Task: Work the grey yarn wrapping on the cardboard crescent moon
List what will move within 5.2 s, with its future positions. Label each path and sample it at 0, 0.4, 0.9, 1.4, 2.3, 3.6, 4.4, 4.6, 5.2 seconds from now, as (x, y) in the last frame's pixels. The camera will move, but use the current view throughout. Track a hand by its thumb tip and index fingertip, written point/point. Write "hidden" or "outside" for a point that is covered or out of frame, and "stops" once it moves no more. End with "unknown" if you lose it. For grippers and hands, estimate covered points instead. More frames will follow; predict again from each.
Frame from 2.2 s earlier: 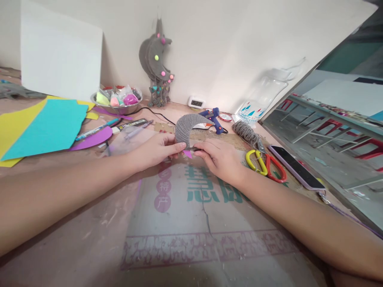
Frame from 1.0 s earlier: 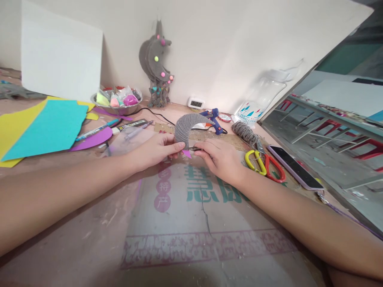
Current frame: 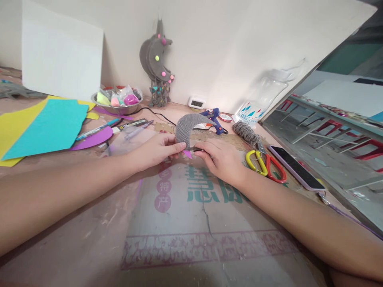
small dark thread snips: (195, 149) (203, 145) (203, 154) (205, 150) (205, 152) (197, 150) stops
left hand: (189, 146)/(182, 153) (188, 145)/(181, 152) (190, 154)/(186, 158) (191, 157)/(186, 162) (192, 156)/(190, 159) (188, 153)/(188, 155) (189, 151)/(189, 155) (189, 152)/(189, 154) (190, 151)/(185, 156)
right hand: (197, 153)/(195, 148) (200, 150)/(198, 144) (191, 154)/(198, 163) (191, 154)/(197, 158) (194, 153)/(196, 157) (199, 154)/(196, 147) stops

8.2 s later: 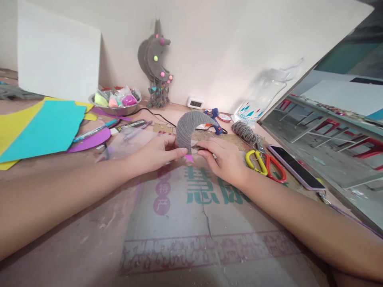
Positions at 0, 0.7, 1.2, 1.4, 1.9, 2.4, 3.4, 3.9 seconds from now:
small dark thread snips: (198, 148) (197, 150) (198, 149) (198, 150) (198, 150) (207, 149) (205, 155) (204, 154)
right hand: (199, 152)/(196, 147) (198, 153)/(195, 149) (199, 152)/(196, 147) (198, 154)/(195, 148) (198, 154)/(194, 148) (193, 151)/(198, 154) (193, 156)/(196, 161) (193, 156)/(195, 161)

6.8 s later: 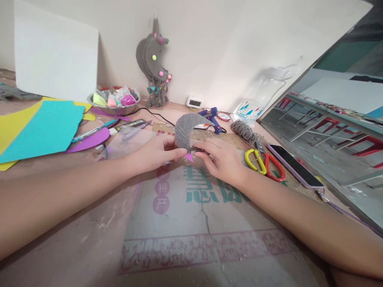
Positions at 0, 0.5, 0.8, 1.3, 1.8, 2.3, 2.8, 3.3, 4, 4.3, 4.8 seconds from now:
small dark thread snips: (197, 150) (196, 151) (195, 150) (198, 150) (195, 150) (206, 148) (200, 149) (196, 149) (195, 149) (199, 146) (203, 151)
right hand: (196, 154)/(194, 147) (196, 154)/(193, 149) (196, 154)/(192, 148) (196, 154)/(193, 147) (197, 154)/(192, 148) (195, 151)/(198, 147) (198, 155)/(193, 143) (196, 153)/(193, 145) (196, 153)/(193, 147) (199, 150)/(195, 145) (189, 153)/(195, 159)

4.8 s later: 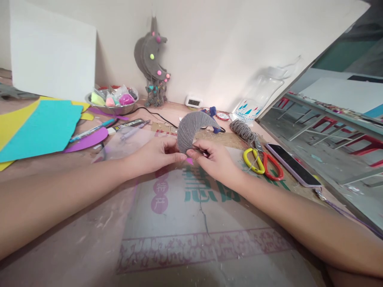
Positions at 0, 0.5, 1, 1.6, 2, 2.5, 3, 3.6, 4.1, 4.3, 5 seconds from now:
small dark thread snips: (202, 151) (201, 151) (201, 154) (205, 148) (198, 144) (195, 150) stops
left hand: (187, 158)/(185, 158) (188, 149)/(182, 158) (186, 148)/(179, 157) (188, 157)/(182, 162) (187, 152)/(180, 157) stops
right hand: (188, 152)/(194, 159) (190, 152)/(193, 158) (190, 154)/(190, 158) (192, 147)/(204, 155) (200, 149)/(196, 138) (195, 151)/(195, 147) (195, 152)/(194, 147) (195, 152)/(193, 147) (196, 153)/(194, 146) (196, 152)/(193, 147) (195, 152)/(194, 149)

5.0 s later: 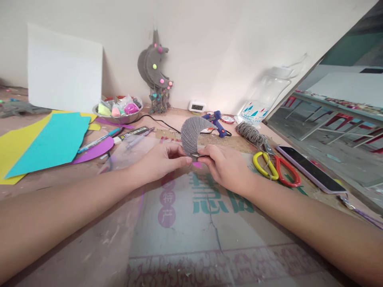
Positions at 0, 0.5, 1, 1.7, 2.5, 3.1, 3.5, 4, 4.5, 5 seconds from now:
grey yarn-wrapped crescent moon: (190, 132) (191, 131) (191, 131) (193, 130) (190, 131) (184, 136) stops
small dark thread snips: (199, 155) (199, 155) (199, 156) (211, 155) (211, 155) (209, 149) (202, 160) stops
left hand: (193, 161)/(185, 165) (194, 159)/(185, 164) (195, 160)/(185, 164) (195, 160)/(187, 165) (190, 154)/(185, 166) (188, 146)/(181, 159) (189, 146)/(183, 158) (188, 147)/(183, 159) (188, 146)/(182, 160) (189, 147)/(184, 163)
right hand: (201, 158)/(199, 156) (201, 159)/(199, 153) (201, 159)/(200, 156) (197, 158)/(200, 162) (200, 156)/(201, 161) (206, 155)/(197, 147) (200, 163)/(200, 159) (199, 163)/(200, 160) (200, 163)/(199, 152) (200, 163)/(199, 158)

